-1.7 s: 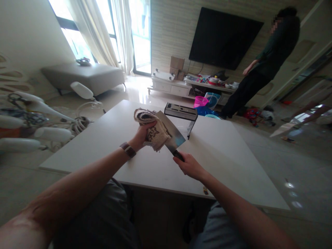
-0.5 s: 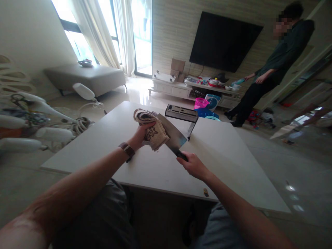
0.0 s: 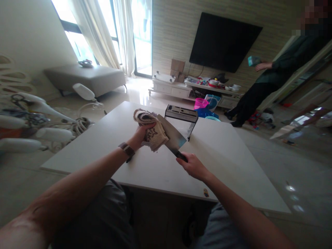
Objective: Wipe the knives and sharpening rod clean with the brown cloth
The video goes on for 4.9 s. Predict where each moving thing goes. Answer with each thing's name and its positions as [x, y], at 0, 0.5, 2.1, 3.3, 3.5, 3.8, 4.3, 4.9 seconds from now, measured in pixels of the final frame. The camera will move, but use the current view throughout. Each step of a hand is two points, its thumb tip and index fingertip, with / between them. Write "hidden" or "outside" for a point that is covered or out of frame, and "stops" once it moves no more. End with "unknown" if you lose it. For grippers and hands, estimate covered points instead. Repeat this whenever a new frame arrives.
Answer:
steel cleaver with black handle: [175, 138] [174, 137] [174, 137] [179, 128] [180, 127] [177, 128] [178, 128] [177, 134]
brown and beige folded cloth: [153, 129] [151, 126] [151, 127] [168, 143] [165, 142] [172, 148] [167, 143] [151, 127]
left hand: [157, 124]/[156, 122] [154, 120]/[154, 117] [154, 119]/[155, 118] [176, 142]/[172, 135] [174, 144]/[171, 133] [177, 144]/[174, 138] [175, 142]/[171, 135] [158, 125]/[155, 121]
right hand: [177, 159]/[181, 164] [177, 157]/[183, 163] [176, 158]/[182, 164] [180, 154]/[182, 159] [181, 153]/[185, 158] [179, 158]/[177, 159] [178, 154]/[181, 160] [179, 156]/[185, 162]

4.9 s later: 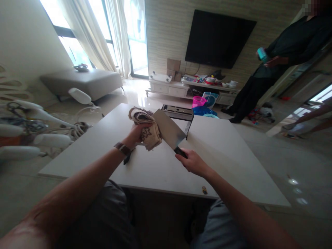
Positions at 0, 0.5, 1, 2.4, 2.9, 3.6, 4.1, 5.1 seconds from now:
steel cleaver with black handle: [172, 133] [170, 140] [171, 141] [169, 144] [169, 142] [169, 142] [168, 144] [168, 146]
brown and beige folded cloth: [146, 128] [145, 131] [148, 133] [144, 136] [142, 132] [141, 131] [140, 133] [144, 138]
left hand: [152, 125]/[150, 121] [150, 131]/[149, 127] [155, 132]/[152, 127] [150, 136]/[149, 130] [149, 133]/[146, 126] [146, 132]/[144, 126] [147, 134]/[144, 127] [150, 139]/[150, 132]
right hand: [175, 155]/[182, 160] [179, 159]/[185, 163] [180, 159]/[185, 162] [180, 161]/[186, 164] [180, 160]/[185, 164] [181, 161]/[187, 164] stops

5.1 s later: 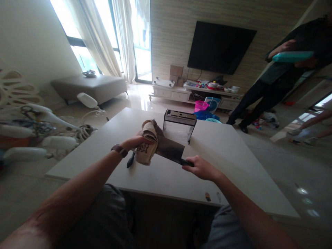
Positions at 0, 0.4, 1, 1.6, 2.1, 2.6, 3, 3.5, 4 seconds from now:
brown and beige folded cloth: [148, 142] [148, 139] [148, 136] [152, 141] [141, 127] [153, 141] [140, 126] [150, 139] [152, 142]
left hand: [154, 143]/[153, 136] [155, 140]/[154, 130] [152, 139]/[150, 132] [155, 143]/[155, 137] [146, 130]/[145, 127] [157, 142]/[157, 135] [144, 127]/[143, 125] [153, 142]/[154, 135] [154, 144]/[156, 136]
right hand: [182, 168]/[187, 170] [182, 168]/[187, 170] [182, 164]/[182, 173] [182, 166]/[182, 175] [186, 163]/[186, 173] stops

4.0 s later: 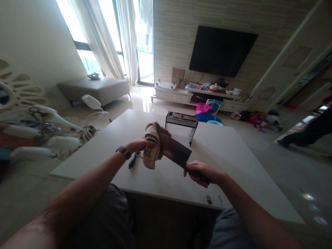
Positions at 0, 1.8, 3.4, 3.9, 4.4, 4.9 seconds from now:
steel cleaver with black handle: [177, 152] [180, 136] [177, 135] [177, 137] [177, 131] [178, 135]
brown and beige folded cloth: [154, 144] [159, 140] [168, 145] [146, 130] [172, 151] [143, 129]
left hand: [156, 146]/[158, 138] [162, 138]/[164, 138] [172, 140]/[170, 136] [148, 124]/[152, 125] [176, 146]/[175, 142] [146, 122]/[151, 122]
right hand: [186, 165]/[186, 175] [189, 154]/[195, 153] [181, 158]/[183, 160] [185, 157]/[189, 161] [182, 158]/[184, 160] [185, 158]/[189, 162]

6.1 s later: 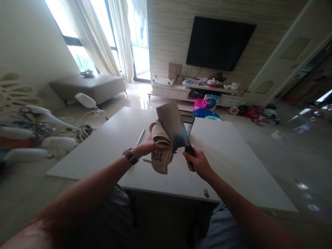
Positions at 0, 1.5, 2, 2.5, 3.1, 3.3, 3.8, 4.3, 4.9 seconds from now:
steel cleaver with black handle: [175, 127] [225, 123] [217, 147] [218, 142] [215, 144] [215, 145] [214, 145] [213, 144] [221, 136]
brown and beige folded cloth: hidden [141, 131] [151, 153] [160, 159] [168, 165] [167, 165] stops
right hand: [183, 152]/[186, 155] [228, 142]/[227, 144] [220, 158]/[223, 159] [223, 157]/[226, 158] [219, 157]/[223, 159] [219, 157]/[222, 159] [218, 157]/[221, 158] [218, 156]/[221, 158] [227, 151]/[230, 149]

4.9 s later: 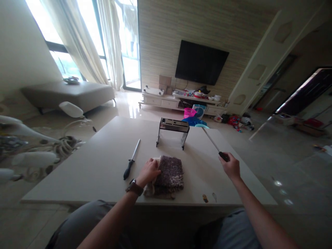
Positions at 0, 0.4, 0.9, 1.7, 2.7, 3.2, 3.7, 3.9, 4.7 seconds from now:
steel cleaver with black handle: [213, 142] [209, 122] [191, 119] [174, 125] [174, 132] stops
sharpening rod with black handle: [132, 160] [132, 160] [132, 160] [136, 152] [143, 149] [158, 112] [184, 96] [184, 98] [180, 104]
left hand: [158, 171]/[157, 169] [159, 170]/[158, 169] [155, 169]/[158, 167] [140, 164]/[137, 153] [145, 150]/[143, 144] [144, 146]/[143, 145] [145, 147]/[145, 146] stops
right hand: [219, 156]/[221, 154] [223, 130]/[225, 125] [203, 115]/[205, 113] [180, 115]/[178, 113] [147, 156]/[143, 156] [164, 98]/[164, 95] [187, 80]/[191, 76] [188, 80]/[193, 78] [180, 88]/[183, 86]

